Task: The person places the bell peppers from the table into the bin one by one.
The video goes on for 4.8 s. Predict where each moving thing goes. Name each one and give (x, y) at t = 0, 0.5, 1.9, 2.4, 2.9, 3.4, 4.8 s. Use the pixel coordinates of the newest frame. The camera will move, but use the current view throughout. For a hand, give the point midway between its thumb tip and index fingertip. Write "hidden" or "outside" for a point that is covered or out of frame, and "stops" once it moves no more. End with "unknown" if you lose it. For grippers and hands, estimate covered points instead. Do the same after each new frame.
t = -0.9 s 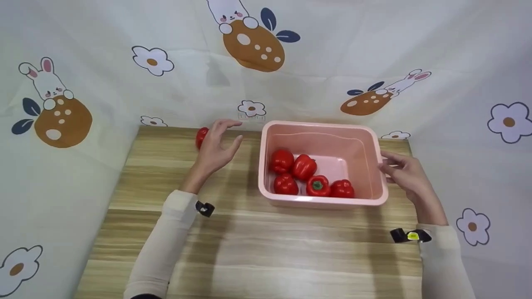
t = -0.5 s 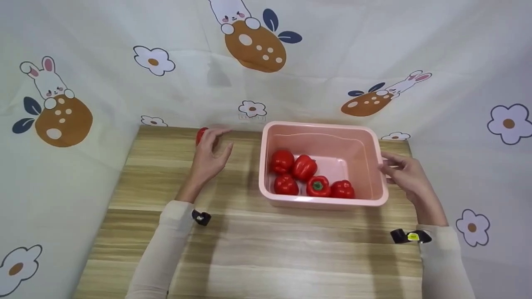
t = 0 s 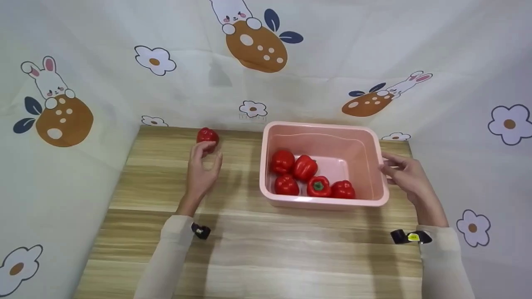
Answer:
red bell pepper: (208, 139) (208, 139) (208, 139) (207, 138) (203, 153) (207, 157) (236, 146)
left hand: (215, 151) (207, 157) (209, 138) (206, 137) (204, 150) (209, 154) (241, 144)

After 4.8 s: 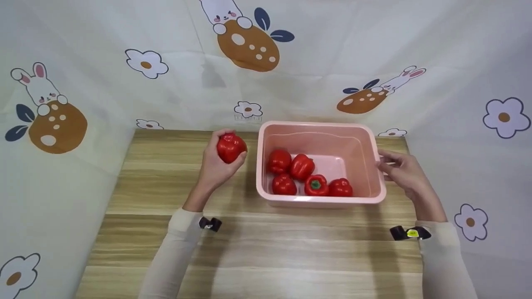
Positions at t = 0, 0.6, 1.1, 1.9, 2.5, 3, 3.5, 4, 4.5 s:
red bell pepper: (231, 147) (254, 140) (268, 130) (298, 129) (319, 134) (337, 164) stops
left hand: (237, 144) (260, 136) (276, 129) (304, 133) (325, 142) (334, 142) (312, 138) (284, 138) (279, 142)

